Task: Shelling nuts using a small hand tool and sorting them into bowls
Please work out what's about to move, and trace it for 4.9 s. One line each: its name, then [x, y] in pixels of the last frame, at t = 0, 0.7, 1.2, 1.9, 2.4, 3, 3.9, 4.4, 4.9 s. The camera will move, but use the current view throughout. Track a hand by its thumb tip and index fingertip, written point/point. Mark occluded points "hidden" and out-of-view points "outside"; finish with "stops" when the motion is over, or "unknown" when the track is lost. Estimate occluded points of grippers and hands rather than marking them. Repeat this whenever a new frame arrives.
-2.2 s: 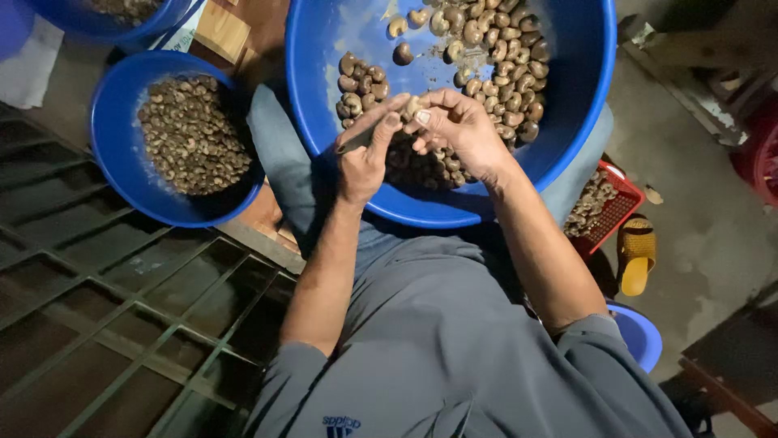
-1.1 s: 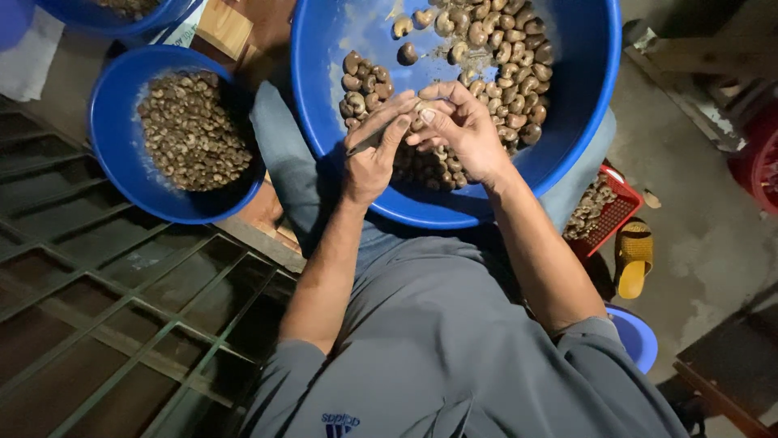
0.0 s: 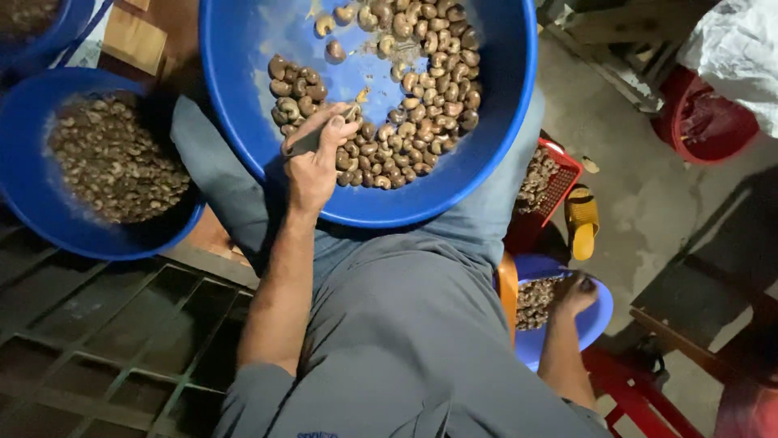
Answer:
cashew nut: hidden hidden hidden [348, 112] [347, 110] [345, 117] [348, 118] [347, 122] [522, 125]
right hand: [572, 270]/[578, 271] [559, 144]/[559, 130] [402, 84]/[394, 51] [359, 119]/[355, 96] [355, 119]/[348, 99] [349, 129]/[347, 102] [356, 115]/[342, 95] [351, 124]/[354, 110] [523, 127]/[538, 126]

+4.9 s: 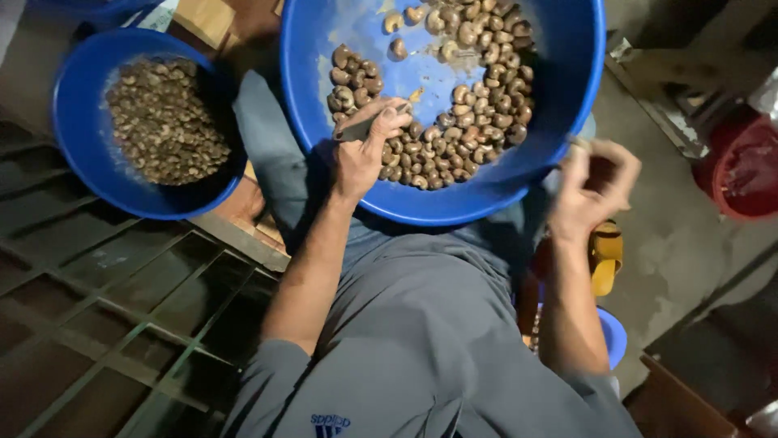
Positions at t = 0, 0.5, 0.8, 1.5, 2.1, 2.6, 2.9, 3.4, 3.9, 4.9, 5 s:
left hand: [392, 111]/[403, 104] [402, 117]/[412, 108] [403, 117]/[414, 109] [401, 118]/[412, 109] [406, 115]/[418, 106] [399, 113]/[409, 101] [385, 106]/[395, 93] [389, 104]/[397, 91] [385, 99]/[393, 83] [396, 110]/[405, 90] [406, 113]/[412, 95]
right hand: [579, 146]/[595, 146] [584, 300]/[588, 304] [571, 291]/[579, 296] [573, 294]/[574, 302] [581, 315]/[581, 327] [602, 216]/[610, 208] [442, 125]/[446, 111] [401, 118]/[400, 103] [415, 98]/[417, 86] [419, 100]/[414, 88] [413, 107]/[409, 89]

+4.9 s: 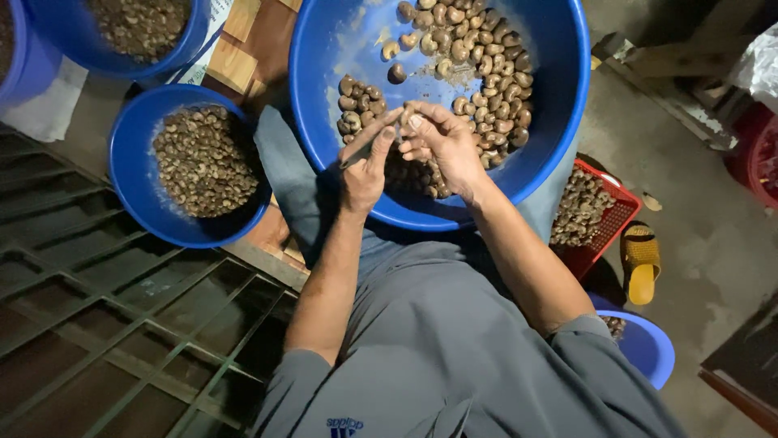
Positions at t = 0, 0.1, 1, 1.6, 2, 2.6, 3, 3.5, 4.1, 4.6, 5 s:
cashew nut: hidden hidden hidden hidden hidden hidden [424, 87] [404, 115] [402, 121] [401, 123] [422, 125]
left hand: [388, 127]/[395, 109] [397, 129]/[402, 113] [388, 128]/[396, 114] [395, 134]/[406, 125] [398, 137]/[409, 129] [392, 134]/[409, 143] [389, 128]/[399, 119] [391, 126]/[398, 113] [384, 128]/[390, 111] [384, 127]/[391, 111] [384, 128]/[396, 118]
right hand: [412, 117]/[408, 108] [407, 125]/[403, 109] [418, 133]/[418, 107] [659, 316]/[656, 323] [652, 285]/[665, 285] [445, 82]/[437, 57] [423, 89]/[423, 83] [408, 117]/[412, 112] [406, 128]/[404, 112] [405, 130]/[405, 114] [425, 131]/[429, 115]

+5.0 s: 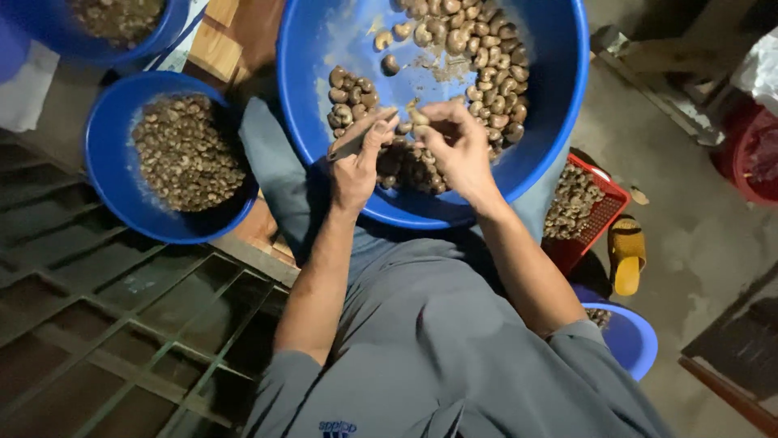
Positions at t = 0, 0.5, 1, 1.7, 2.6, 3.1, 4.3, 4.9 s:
small metal knife: [349, 147] [360, 145] [362, 147] [363, 145] [362, 148] [356, 150] [366, 153] [361, 155]
cashew nut: hidden hidden hidden hidden [407, 114] [413, 128] [418, 141] [417, 130]
left hand: [379, 123]/[392, 112] [391, 128]/[400, 120] [393, 133]/[401, 123] [388, 130]/[399, 124] [392, 126]/[400, 113] [394, 132]/[406, 121] [404, 138]/[412, 128] [401, 137]/[410, 125]
right hand: [421, 125]/[425, 109] [633, 271]/[630, 275] [578, 316]/[596, 310] [446, 62]/[450, 48] [410, 125]/[411, 102] [410, 143]/[418, 112] [407, 155]/[433, 144] [416, 136]/[413, 138]

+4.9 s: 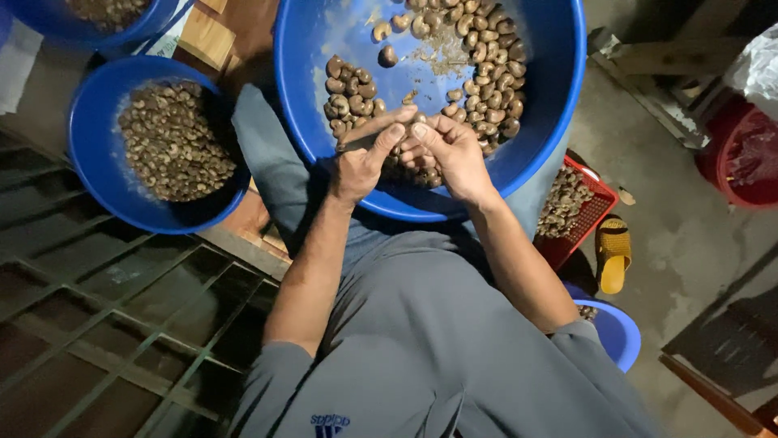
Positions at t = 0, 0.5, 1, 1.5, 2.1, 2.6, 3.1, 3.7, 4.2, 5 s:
cashew nut: [417, 119] [434, 128] hidden hidden hidden hidden hidden hidden hidden hidden
cashew nut: hidden hidden hidden hidden hidden hidden [416, 109] [404, 118] [401, 116] [407, 122]
left hand: [401, 126]/[411, 114] [402, 123]/[412, 112] [409, 133]/[416, 125] [405, 132]/[411, 127] [395, 127]/[406, 121] [402, 125]/[409, 119] [392, 123]/[401, 110] [388, 122]/[395, 106] [383, 119]/[392, 105] [389, 123]/[398, 109]
right hand: [416, 125]/[412, 128] [444, 123]/[439, 118] [637, 274]/[623, 273] [579, 312]/[585, 313] [500, 121]/[507, 77] [460, 113]/[458, 94] [417, 119]/[414, 106] [412, 125]/[409, 117] [410, 123]/[404, 108] [408, 128]/[406, 101]

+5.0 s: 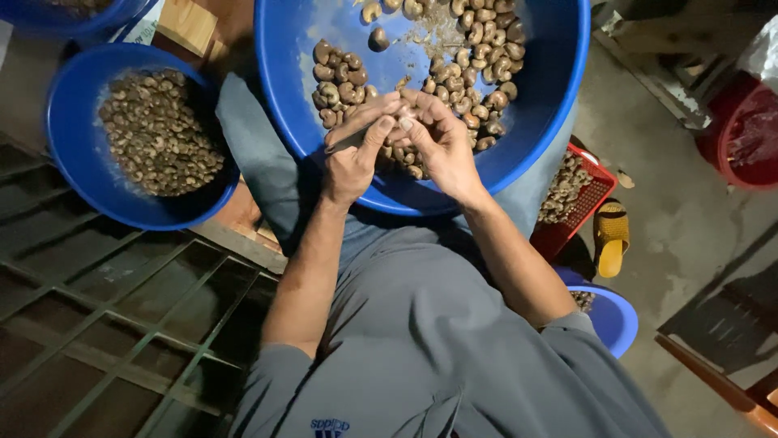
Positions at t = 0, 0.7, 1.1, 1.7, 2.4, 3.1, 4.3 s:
right hand: [406, 120]/[403, 91] [646, 216]/[656, 212] [572, 302]/[576, 303] [540, 142]/[545, 129] [408, 118]/[407, 100] [394, 122]/[398, 92] [393, 130]/[408, 103]

